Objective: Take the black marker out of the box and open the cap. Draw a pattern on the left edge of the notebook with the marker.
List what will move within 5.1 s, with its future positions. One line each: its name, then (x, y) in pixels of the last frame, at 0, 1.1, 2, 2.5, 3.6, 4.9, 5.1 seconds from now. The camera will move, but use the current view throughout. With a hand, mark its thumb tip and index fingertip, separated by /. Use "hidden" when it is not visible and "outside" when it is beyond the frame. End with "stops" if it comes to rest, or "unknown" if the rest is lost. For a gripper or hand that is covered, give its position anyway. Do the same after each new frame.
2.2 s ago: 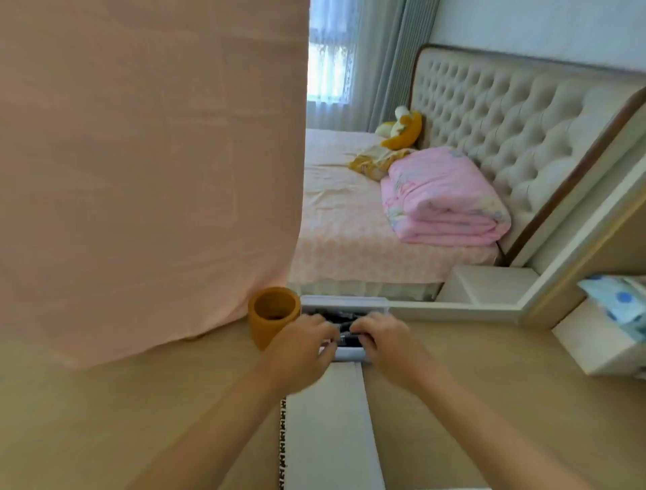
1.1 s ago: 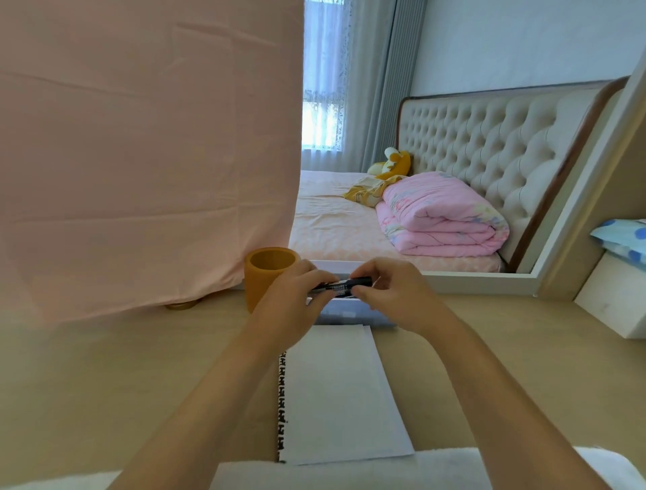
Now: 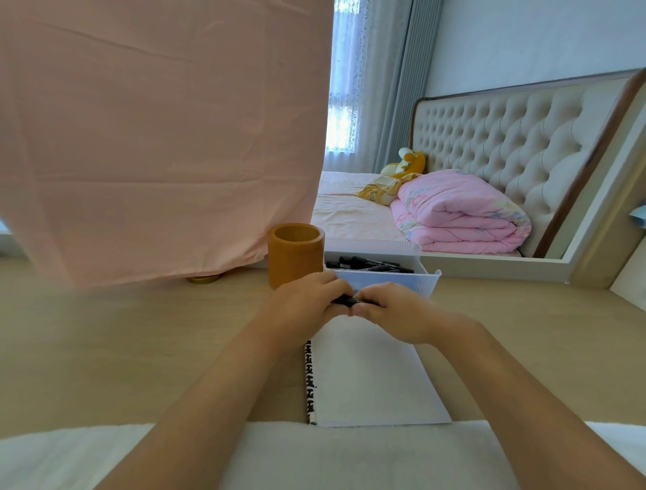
black marker: (355, 300) (358, 287) (367, 268) (364, 286) (349, 294) stops
black marker cap: (342, 300) (305, 282) hidden hidden hidden hidden hidden
left hand: (354, 302)/(357, 290) (309, 285)/(312, 288) (323, 319)/(315, 287) (324, 321)/(317, 289) (323, 312)/(318, 292) stops
right hand: (348, 303)/(351, 317) (354, 291)/(363, 310) (337, 271)/(332, 269) (336, 290)/(337, 294) (323, 298)/(327, 302) (323, 304)/(329, 308) (328, 302)/(333, 304)

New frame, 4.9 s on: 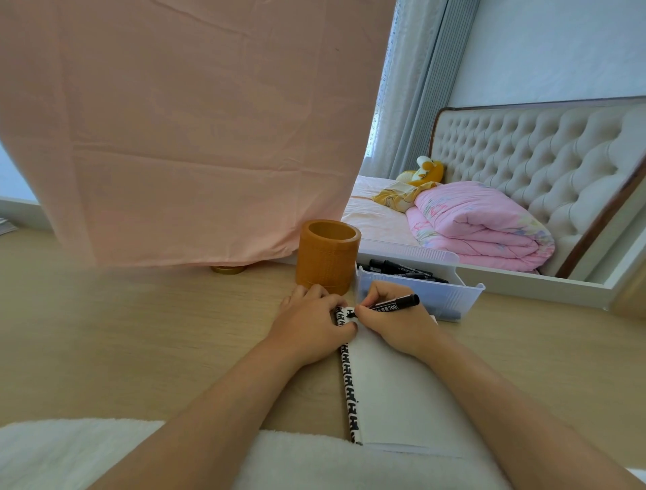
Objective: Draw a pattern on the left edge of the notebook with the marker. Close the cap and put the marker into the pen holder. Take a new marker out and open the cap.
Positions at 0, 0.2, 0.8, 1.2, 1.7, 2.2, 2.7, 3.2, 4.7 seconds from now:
black marker: (390, 305) (392, 305) (401, 282) (365, 283) (373, 289) (374, 288) (361, 269) (345, 203) (320, 226)
black marker cap: hidden hidden (316, 314) (324, 289) (333, 288) (343, 284) (347, 259) hidden hidden
left hand: (358, 317)/(351, 297) (357, 317)/(350, 295) (325, 316)/(326, 303) (328, 295)/(332, 284) (337, 294)/(343, 282) (354, 284)/(360, 295) (351, 264)/(357, 243) (341, 245)/(308, 213) (382, 271)/(389, 244)
right hand: (358, 309)/(367, 313) (363, 307)/(372, 310) (387, 283)/(367, 260) (374, 287)/(373, 276) (374, 287)/(363, 277) (361, 288)/(357, 281) (368, 271)/(356, 274) (343, 193)/(342, 184) (407, 251)/(401, 253)

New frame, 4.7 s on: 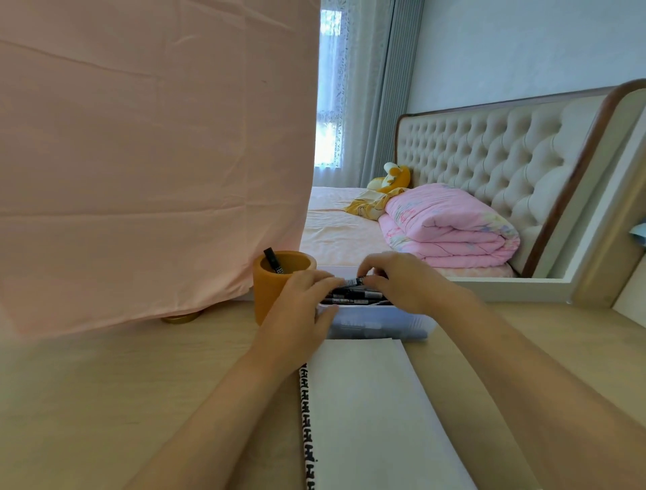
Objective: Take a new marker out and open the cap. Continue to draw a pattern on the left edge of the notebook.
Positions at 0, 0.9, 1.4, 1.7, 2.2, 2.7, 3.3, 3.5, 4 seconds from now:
black marker: (353, 282) (372, 340) (356, 351) (343, 362) (332, 359) (342, 341) (364, 311) (360, 331) (357, 339)
black marker cap: hidden (359, 332) (342, 348) (324, 364) (318, 358) (276, 366) hidden hidden hidden
left hand: (337, 303)/(342, 274) (361, 419)/(357, 375) (336, 352)/(332, 340) (339, 369)/(344, 351) (327, 364)/(332, 357) (290, 363)/(293, 347) (320, 364)/(318, 331) stops
right hand: (364, 277)/(358, 279) (363, 344)/(349, 324) (351, 353)/(350, 350) (333, 366)/(336, 374) (329, 361)/(334, 374) (348, 347)/(326, 331) (338, 306)/(327, 309) (331, 341)/(329, 339) (327, 346)/(333, 350)

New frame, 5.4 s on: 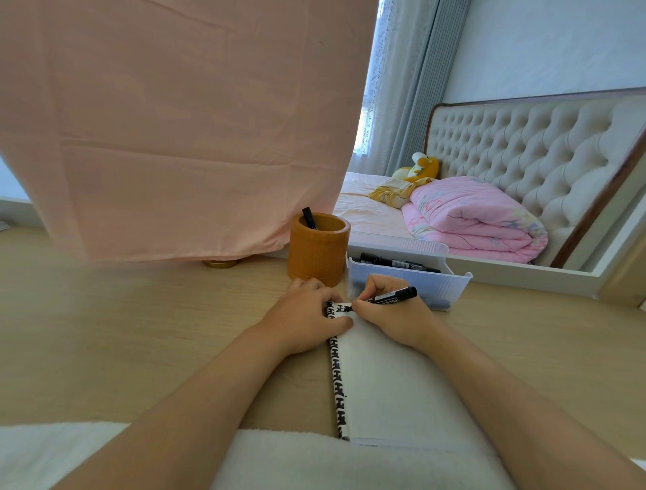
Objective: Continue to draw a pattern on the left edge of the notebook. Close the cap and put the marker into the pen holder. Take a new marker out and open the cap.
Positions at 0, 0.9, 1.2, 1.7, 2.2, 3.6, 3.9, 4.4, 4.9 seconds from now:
black marker: (385, 299) (376, 295) (355, 288) (364, 291) (362, 279) (313, 219) (318, 223) stops
black marker: hidden hidden hidden hidden hidden hidden hidden (379, 255) (357, 275)
black marker cap: hidden (311, 326) (312, 293) (324, 286) (334, 275) hidden hidden hidden hidden
left hand: (352, 315)/(346, 293) (318, 331)/(316, 316) (319, 298)/(322, 292) (333, 289)/(337, 284) (344, 275)/(350, 283) (326, 303)/(327, 293) (328, 301)/(327, 294) (330, 301)/(329, 292) (335, 271)/(340, 249)
right hand: (355, 303)/(363, 307) (374, 280)/(346, 271) (362, 297)/(357, 282) (356, 294)/(350, 284) (350, 276)/(344, 280) (318, 220)/(318, 217) (385, 249)/(377, 253) (382, 254)/(377, 249) (354, 272)/(346, 268)

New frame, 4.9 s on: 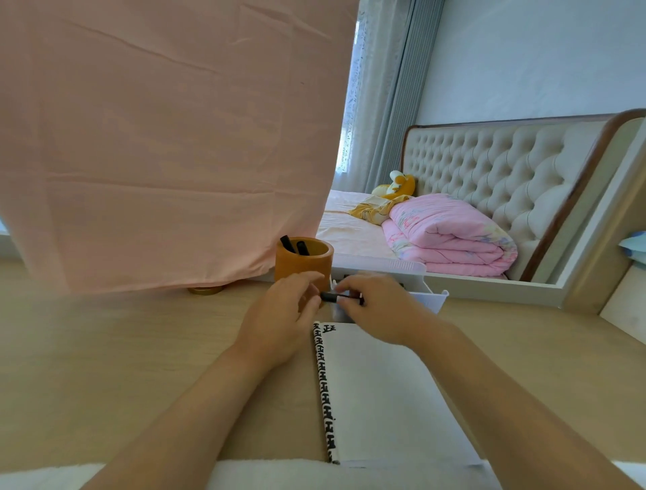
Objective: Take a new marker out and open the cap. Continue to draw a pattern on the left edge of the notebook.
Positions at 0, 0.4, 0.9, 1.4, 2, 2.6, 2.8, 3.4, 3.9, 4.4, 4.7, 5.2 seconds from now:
black marker: (341, 298) (344, 311) (371, 281) (353, 312) (339, 304) (354, 310) (361, 291) (386, 288) (380, 309) (374, 316) stops
black marker cap: hidden hidden hidden (336, 311) (330, 304) (308, 309) (298, 319) (313, 334) stops
left hand: (320, 295)/(324, 273) (323, 303)/(331, 297) (339, 309)/(343, 302) (341, 313)/(349, 300) (328, 302)/(331, 319) (318, 309)/(320, 308) (308, 321)/(307, 313) (334, 336)/(337, 312) (337, 334)/(338, 314) stops
right hand: (338, 295)/(330, 291) (350, 321)/(343, 307) (372, 257)/(365, 258) (342, 311)/(342, 323) (338, 308)/(336, 299) (347, 310)/(340, 308) (358, 293)/(345, 279) (369, 304)/(355, 283) (351, 318)/(357, 320) (343, 320)/(354, 324) stops

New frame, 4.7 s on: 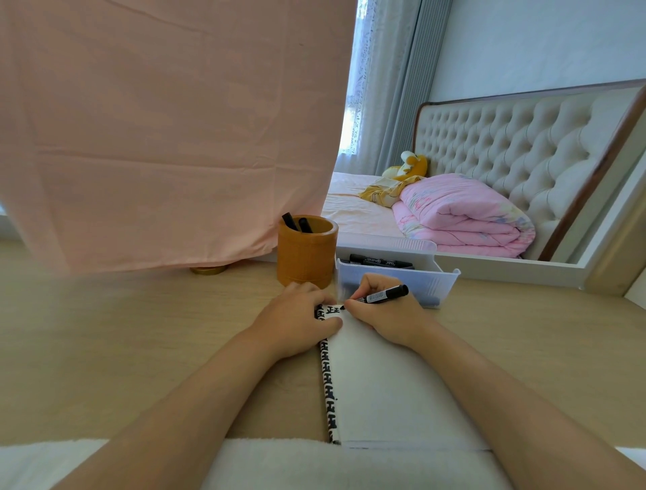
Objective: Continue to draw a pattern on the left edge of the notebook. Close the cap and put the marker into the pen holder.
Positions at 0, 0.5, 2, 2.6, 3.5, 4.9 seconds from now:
black marker: (378, 297) (379, 299) (381, 275) (348, 292) (357, 288) (307, 203)
black marker cap: (317, 312) (317, 313) (304, 317) (306, 292) (326, 285) hidden
left hand: (342, 315)/(342, 296) (341, 316)/(342, 297) (306, 293)/(315, 280) (305, 295)/(308, 290) (335, 286)/(343, 285) (316, 302)/(318, 295)
right hand: (347, 301)/(357, 305) (347, 302)/(359, 306) (360, 282)/(341, 267) (353, 303)/(349, 289) (346, 291)/(345, 285) (305, 199)/(304, 192)

